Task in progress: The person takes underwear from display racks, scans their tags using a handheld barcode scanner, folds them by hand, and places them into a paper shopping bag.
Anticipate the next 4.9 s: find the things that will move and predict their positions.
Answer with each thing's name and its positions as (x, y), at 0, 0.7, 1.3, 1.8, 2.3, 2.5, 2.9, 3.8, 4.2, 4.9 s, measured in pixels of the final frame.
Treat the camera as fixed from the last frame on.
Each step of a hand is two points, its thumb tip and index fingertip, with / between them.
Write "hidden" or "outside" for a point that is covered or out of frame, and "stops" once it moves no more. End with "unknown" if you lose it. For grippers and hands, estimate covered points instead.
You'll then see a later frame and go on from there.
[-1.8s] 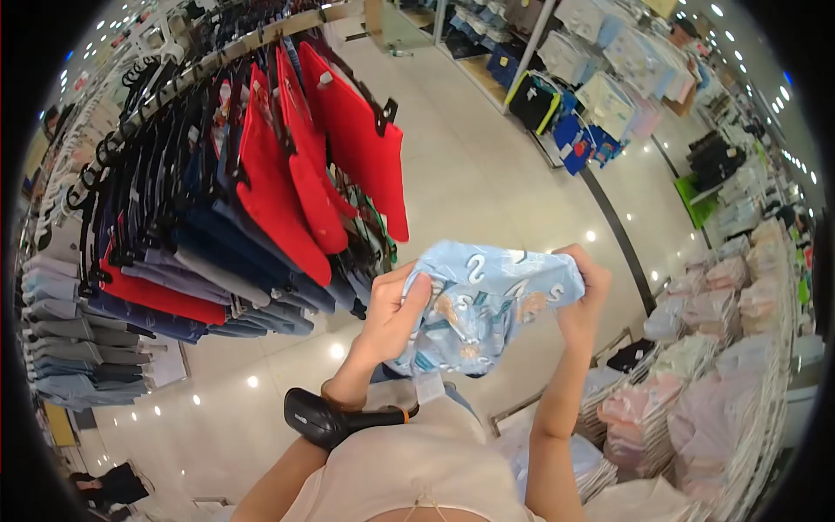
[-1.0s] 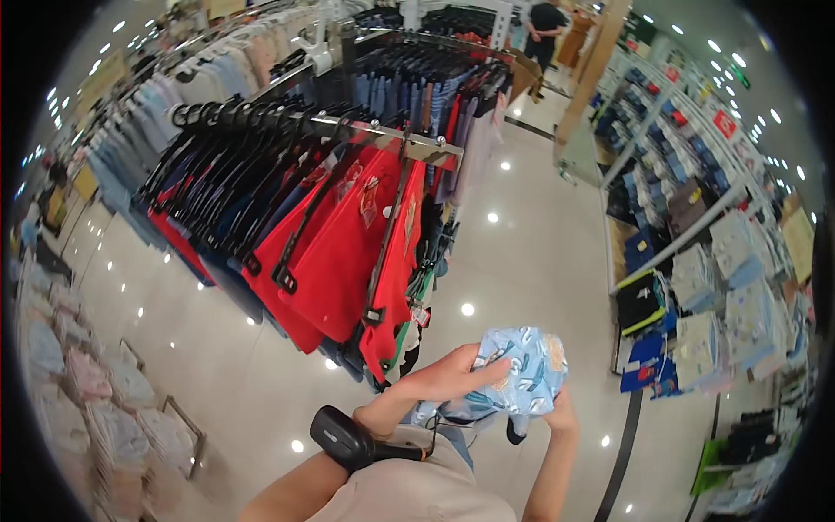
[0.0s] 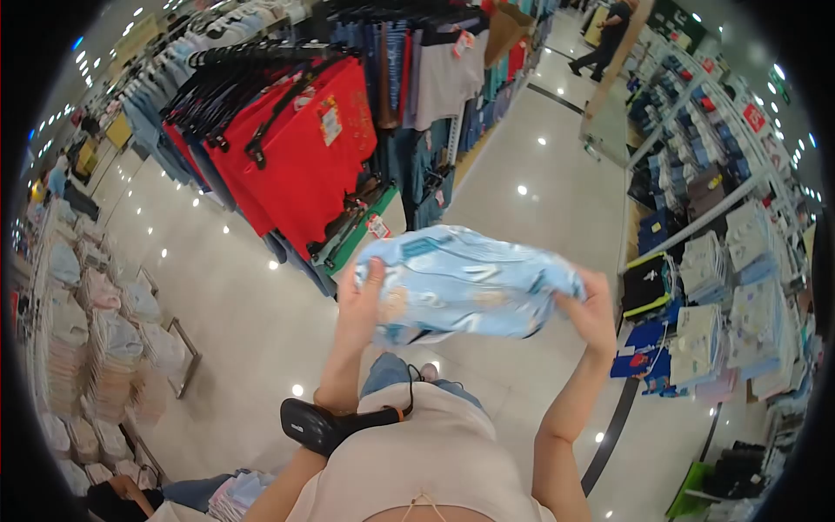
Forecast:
light blue patterned underwear with navy waistband: (467, 284) (481, 308) (450, 160) (484, 130) (585, 87) (592, 97) (590, 73) (589, 49) (585, 46) (587, 40)
black handheld barcode scanner: (321, 425) (375, 420) (408, 282) (538, 141) (545, 143) (577, 111) (572, 73) (558, 53) (568, 62) (595, 47)
left hand: (378, 257)/(388, 255) (476, 305)/(475, 275) (465, 174)/(463, 159) (505, 150)/(502, 135) (584, 87)/(575, 78) (594, 106)/(591, 90) (599, 82)/(596, 73) (576, 55)/(569, 50) (568, 54)/(561, 54) (579, 34)/(573, 36)
right hand: (564, 292)/(567, 286) (565, 300)/(566, 291) (443, 299)/(426, 291) (561, 148)/(531, 155) (563, 147)/(549, 152) (613, 129)/(600, 131) (597, 73)/(592, 77) (605, 43)/(596, 38) (599, 40)/(601, 43) (584, 34)/(584, 38)

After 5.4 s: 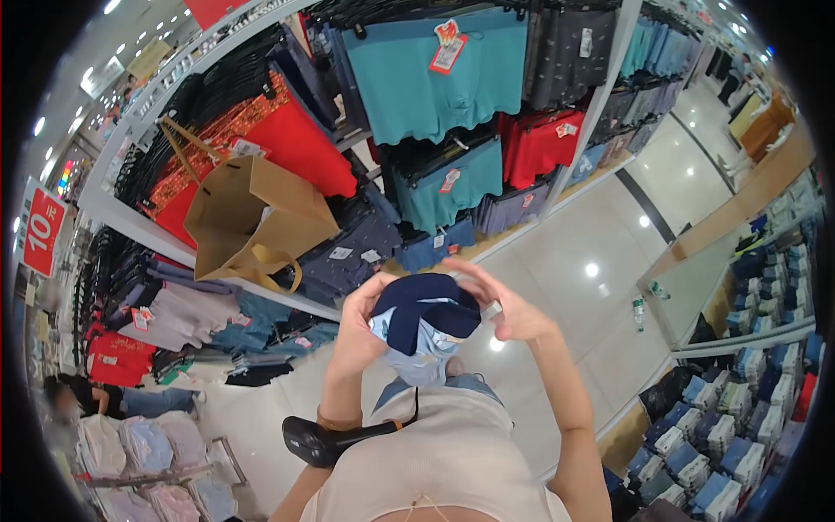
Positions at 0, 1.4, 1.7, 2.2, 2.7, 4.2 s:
light blue patterned underwear with navy waistband: (423, 324) (350, 341) (273, 319) (251, 325) (224, 317) (177, 264)
black handheld barcode scanner: (321, 441) (257, 460) (216, 458) (221, 459) (200, 453) (230, 461)
left hand: (417, 314)/(410, 293) (310, 338)/(319, 320) (230, 337)/(244, 326) (238, 344)/(254, 322) (198, 337)/(199, 314) (157, 357)/(158, 350)
right hand: (475, 336)/(456, 264) (360, 317)/(362, 300) (305, 290)/(304, 271) (254, 396)/(237, 373) (234, 344)/(247, 296) (234, 445)/(240, 448)

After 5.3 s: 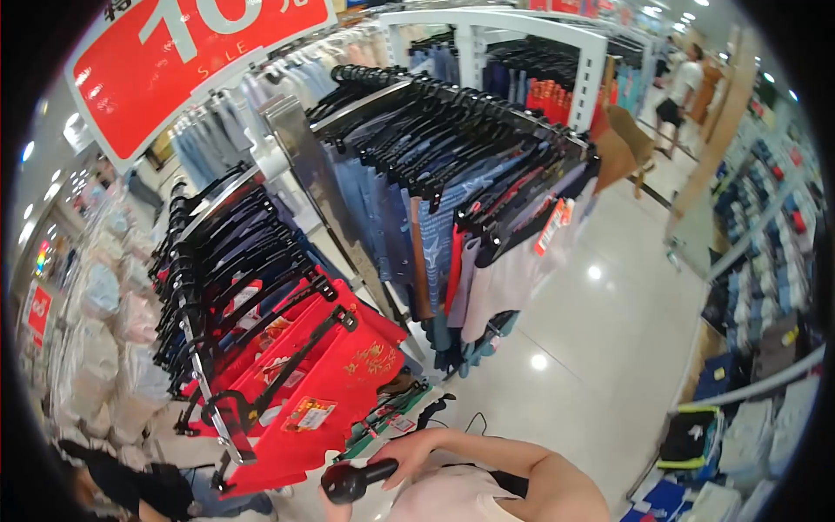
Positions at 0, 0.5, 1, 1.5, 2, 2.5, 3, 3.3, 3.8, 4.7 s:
black handheld barcode scanner: (352, 480) (273, 492) (209, 435) (195, 313) (220, 260) (249, 194) (308, 136) (330, 121) (386, 71) (455, 63)
left hand: (345, 476)/(337, 465) (291, 480)/(294, 471) (249, 452)/(251, 448) (186, 331)/(193, 337) (214, 271)/(219, 284) (246, 207)/(255, 222) (308, 141)/(312, 155) (329, 123)/(335, 131) (383, 71)/(387, 76) (457, 61)/(457, 65)
right hand: (389, 489)/(384, 478) (287, 510)/(288, 500) (208, 449)/(218, 448) (191, 327)/(204, 324) (210, 275)/(223, 275) (235, 205)/(248, 204) (295, 144)/(307, 144) (321, 127)/(332, 127) (371, 76)/(381, 80) (441, 66)/(447, 71)

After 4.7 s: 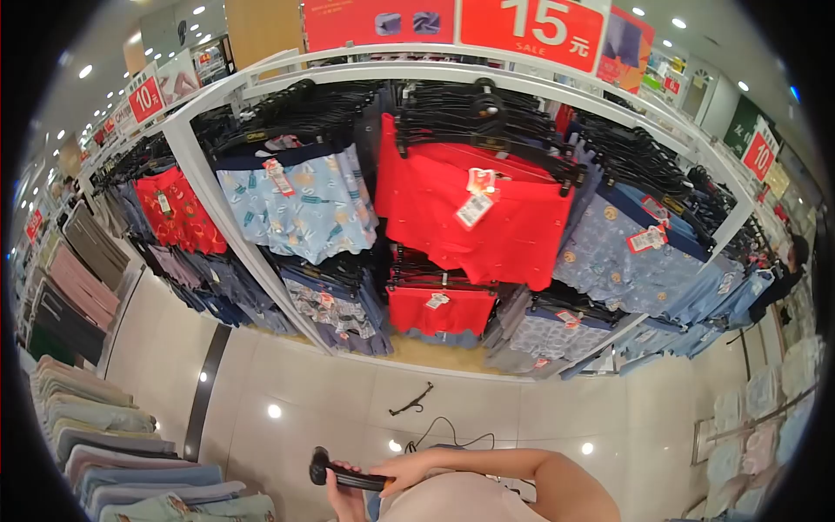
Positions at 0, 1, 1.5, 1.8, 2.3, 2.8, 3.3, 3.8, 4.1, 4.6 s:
black handheld barcode scanner: (337, 472) (200, 332) (212, 279) (197, 263) (165, 255) (130, 280) (120, 305) (127, 287) (134, 251) (138, 239)
left hand: (326, 469)/(337, 466) (196, 353)/(202, 344) (208, 278)/(216, 272) (193, 266)/(201, 262) (156, 262)/(162, 261) (121, 294)/(124, 291) (121, 325)/(127, 318) (126, 302)/(130, 296) (127, 263)/(130, 259) (124, 251)/(131, 245)
right hand: (384, 496)/(377, 481) (217, 363)/(222, 363) (224, 312)/(227, 309) (205, 292)/(207, 289) (163, 277)/(176, 263) (134, 307)/(141, 294) (127, 329)/(131, 312) (129, 305)/(134, 288) (135, 271)/(140, 256) (132, 253)/(140, 244)

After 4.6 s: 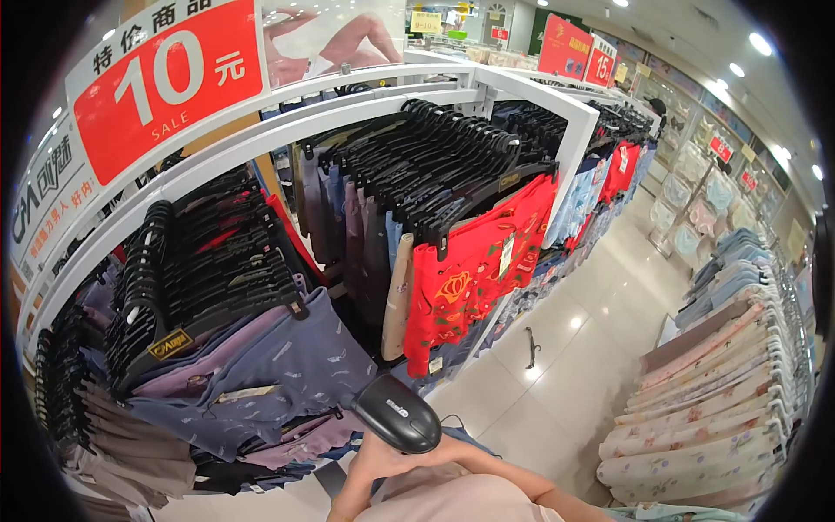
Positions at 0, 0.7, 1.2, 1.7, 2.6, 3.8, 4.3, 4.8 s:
black handheld barcode scanner: (397, 415) (520, 339) (540, 331) (552, 327) (529, 334) (603, 303) (624, 270) (624, 234)
red lantern-print underwear on a hanger: (483, 268) (494, 264) (504, 262) (507, 278) (495, 268) (474, 275) stops
left hand: (433, 452)/(427, 429) (461, 343)/(466, 324) (449, 333)/(446, 319) (445, 311)/(440, 293) (480, 323)/(461, 291) (600, 279)/(594, 257) (584, 202)/(573, 179) (608, 192)/(605, 182)
right hand: (397, 455)/(381, 427) (474, 357)/(484, 322) (478, 333)/(497, 307) (488, 323)/(510, 307) (474, 349)/(496, 328) (580, 317)/(586, 303) (607, 283)/(613, 270) (614, 242)/(617, 238)

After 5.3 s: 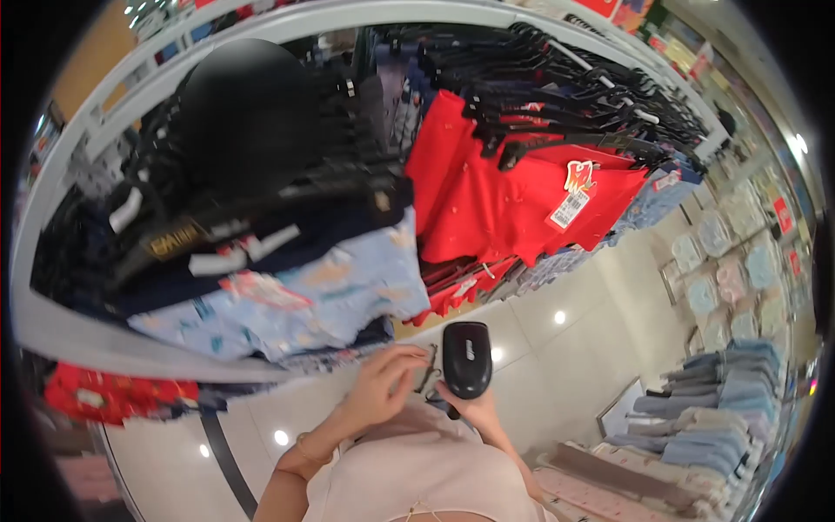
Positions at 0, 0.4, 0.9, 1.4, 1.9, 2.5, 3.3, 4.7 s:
black handheld barcode scanner: (466, 361) (514, 388) (477, 495) outside outside (166, 514) (118, 509) (119, 417)
left hand: (410, 372)/(423, 363) (534, 434)/(520, 408) (496, 520)/(483, 505) outside outside outside outside/(135, 519) (87, 416)/(89, 414)
right hand: (436, 394)/(448, 378) (504, 426)/(497, 408) outside/(461, 521) outside outside outside/(167, 521) (113, 519)/(104, 491) (115, 417)/(121, 412)

